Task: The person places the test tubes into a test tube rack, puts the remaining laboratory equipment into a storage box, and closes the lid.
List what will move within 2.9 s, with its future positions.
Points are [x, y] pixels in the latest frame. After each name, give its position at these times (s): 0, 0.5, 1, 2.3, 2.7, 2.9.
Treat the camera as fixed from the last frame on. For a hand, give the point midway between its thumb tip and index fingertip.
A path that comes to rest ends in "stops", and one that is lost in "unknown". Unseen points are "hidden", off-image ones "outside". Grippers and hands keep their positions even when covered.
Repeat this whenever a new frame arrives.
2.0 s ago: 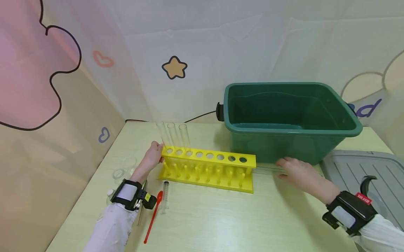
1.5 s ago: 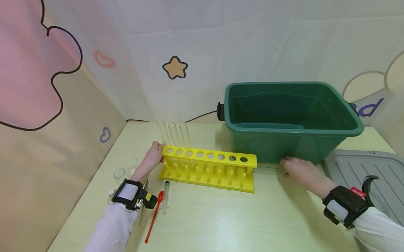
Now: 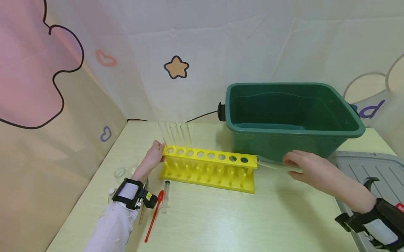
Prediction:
clear glass test tube: [279, 166] [248, 145] [219, 129] [197, 140] stops
right hand: [283, 168] [252, 149] [220, 138] [202, 145] stops

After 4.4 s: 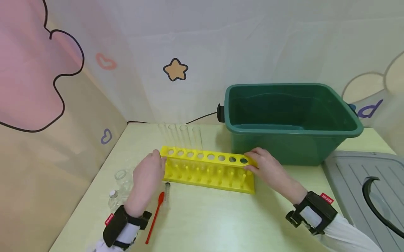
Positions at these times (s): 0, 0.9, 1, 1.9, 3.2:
clear glass test tube: [199, 144] [193, 143] [190, 142] hidden hidden
yellow test tube rack: [209, 169] [201, 167] [199, 166] [169, 149] [149, 140]
left hand: [171, 157] [226, 165] [224, 164] [194, 146] [174, 134]
right hand: [244, 160] [244, 160] [247, 160] [293, 135] [286, 137]

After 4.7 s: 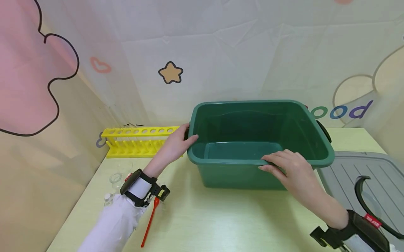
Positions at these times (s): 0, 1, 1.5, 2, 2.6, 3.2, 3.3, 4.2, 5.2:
green plastic storage box: [258, 143] [254, 157] stops
left hand: [199, 130] [192, 141] [192, 142] [192, 141] [173, 144] [132, 158] [129, 161] [127, 171] [126, 167]
right hand: [261, 163] [256, 183] [260, 181] [309, 138] stops

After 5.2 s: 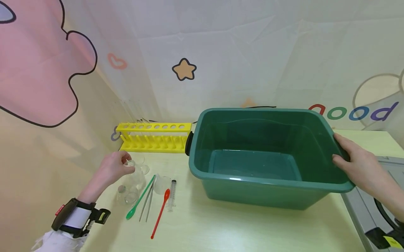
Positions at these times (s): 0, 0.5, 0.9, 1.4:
clear wide-mouth glass bottle: [134, 172] [142, 151] [155, 134] [196, 124]
left hand: [139, 162] [147, 141] [161, 123] [200, 113]

